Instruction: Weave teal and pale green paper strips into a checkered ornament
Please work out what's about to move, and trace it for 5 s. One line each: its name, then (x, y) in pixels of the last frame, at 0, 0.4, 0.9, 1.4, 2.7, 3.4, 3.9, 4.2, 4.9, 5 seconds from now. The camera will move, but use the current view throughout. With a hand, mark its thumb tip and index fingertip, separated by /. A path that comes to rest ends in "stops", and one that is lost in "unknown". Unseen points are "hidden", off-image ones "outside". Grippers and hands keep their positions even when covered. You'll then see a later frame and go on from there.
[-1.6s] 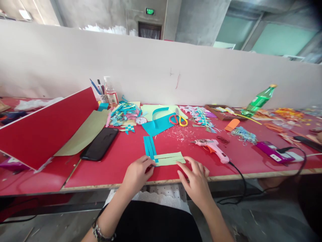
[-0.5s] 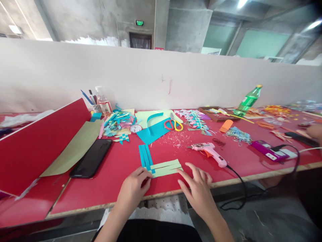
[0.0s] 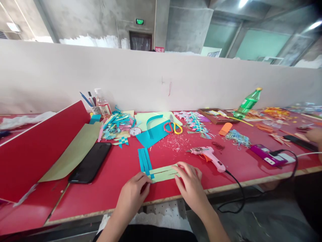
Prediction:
pink hot glue gun: (209, 155) (209, 155) (209, 155) (209, 155) (175, 162) (176, 162) (182, 161) (187, 160) (198, 160) (200, 160)
left hand: (147, 183)/(151, 185) (149, 175)/(152, 173) (152, 175)/(151, 173) (150, 166)/(149, 173) (144, 165)/(143, 176) stops
right hand: (178, 176)/(171, 168) (164, 170)/(158, 165) (166, 166)/(161, 164) (177, 157)/(171, 150) (175, 174)/(180, 163) (181, 171)/(180, 163) (188, 170)/(187, 162) (193, 169)/(192, 161) (204, 170)/(203, 161) (206, 170)/(205, 161)

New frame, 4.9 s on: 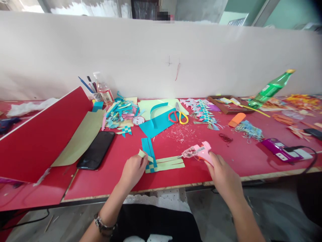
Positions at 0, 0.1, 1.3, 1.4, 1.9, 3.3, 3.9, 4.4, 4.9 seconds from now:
teal and pale green woven paper strips: (155, 163) (155, 163) (153, 161) (153, 161) (154, 162) (154, 165) (136, 166) (140, 168) (145, 161)
pink hot glue gun: (202, 152) (205, 152) (213, 151) stops
left hand: (146, 156)/(147, 164) (146, 156)/(147, 164) (150, 166)/(153, 165) (150, 166)/(153, 165) (150, 166)/(152, 165) (147, 169)/(151, 168) (129, 161)/(133, 158) (135, 161)/(137, 160) (142, 154)/(143, 154)
right hand: (207, 162)/(207, 154) (209, 163)/(210, 154) (160, 169)/(154, 162) (161, 169)/(155, 162) (170, 166)/(168, 160) (170, 174)/(168, 157) (151, 181)/(145, 175) (149, 151)/(153, 140) (159, 153)/(160, 145)

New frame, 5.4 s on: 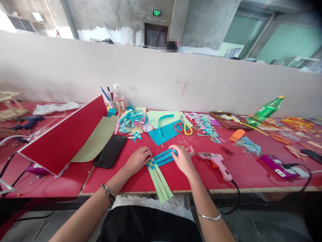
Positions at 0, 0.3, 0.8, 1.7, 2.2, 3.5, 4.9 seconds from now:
pink hot glue gun: (217, 161) (217, 161) (217, 161) (217, 161) (217, 161) (217, 161) (172, 153)
left hand: (151, 157)/(152, 158) (151, 157)/(152, 158) (156, 158)/(157, 154) (152, 159)/(155, 158) (150, 159)/(155, 159) (150, 158)/(151, 162) (146, 157)/(145, 166)
right hand: (174, 151)/(169, 149) (171, 149)/(166, 149) (169, 145)/(165, 146) (167, 159)/(159, 157) (167, 164)/(158, 161) (164, 162)/(161, 159) (174, 164)/(176, 154)

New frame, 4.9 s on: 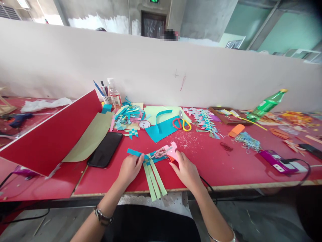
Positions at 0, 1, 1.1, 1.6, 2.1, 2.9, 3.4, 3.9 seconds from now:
pink hot glue gun: (170, 151) (176, 150) (178, 150) (184, 148) (190, 147) (204, 146) (206, 150) (206, 150)
left hand: (143, 155)/(141, 164) (143, 155)/(143, 163) (143, 155)/(142, 163) (143, 155)/(142, 163) (143, 155)/(143, 163) (143, 155)/(142, 163) (146, 160)/(148, 162) (146, 161)/(149, 161)
right hand: (172, 162)/(175, 151) (181, 159)/(181, 151) (182, 159)/(182, 151) (189, 158)/(189, 150) (194, 157)/(194, 149) (202, 155)/(208, 149) (182, 159)/(176, 154) (165, 164)/(155, 157)

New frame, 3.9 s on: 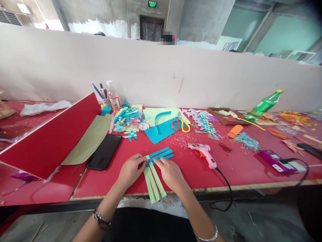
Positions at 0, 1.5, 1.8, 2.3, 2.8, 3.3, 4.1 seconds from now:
pink hot glue gun: (204, 151) (204, 151) (204, 151) (204, 151) (204, 148) (205, 148) (221, 143)
left hand: (144, 163)/(148, 163) (144, 163)/(148, 163) (145, 162)/(148, 161) (147, 162)/(148, 152) (143, 158)/(143, 147) (140, 156)/(137, 149) (138, 161)/(138, 166)
right hand: (164, 166)/(153, 158) (177, 162)/(170, 152) (186, 160)/(182, 151) (208, 160)/(210, 158) (209, 157)/(210, 155) (209, 157)/(211, 155) (221, 150)/(223, 151)

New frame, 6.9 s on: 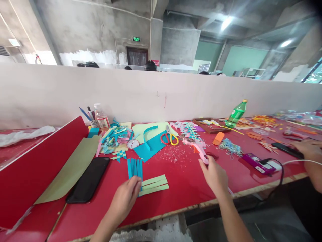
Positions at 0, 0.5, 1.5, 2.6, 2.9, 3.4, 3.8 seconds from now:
pink hot glue gun: (199, 148) (167, 150) (160, 156) (159, 157) (157, 158) (164, 165) (163, 159)
translucent glue stick: (230, 190) (198, 194) (177, 154) (179, 150) (179, 151) (183, 156) (191, 138)
left hand: (140, 183)/(140, 190) (160, 162)/(163, 171) (164, 164)/(171, 166) (167, 165)/(170, 167) (167, 167)/(171, 168) (175, 174)/(179, 175) (172, 165)/(178, 168)
right hand: (201, 160)/(205, 159) (171, 168)/(176, 161) (182, 160)/(175, 151) (179, 149)/(176, 152) (180, 151)/(174, 152) (188, 156)/(183, 157) (191, 157)/(183, 152)

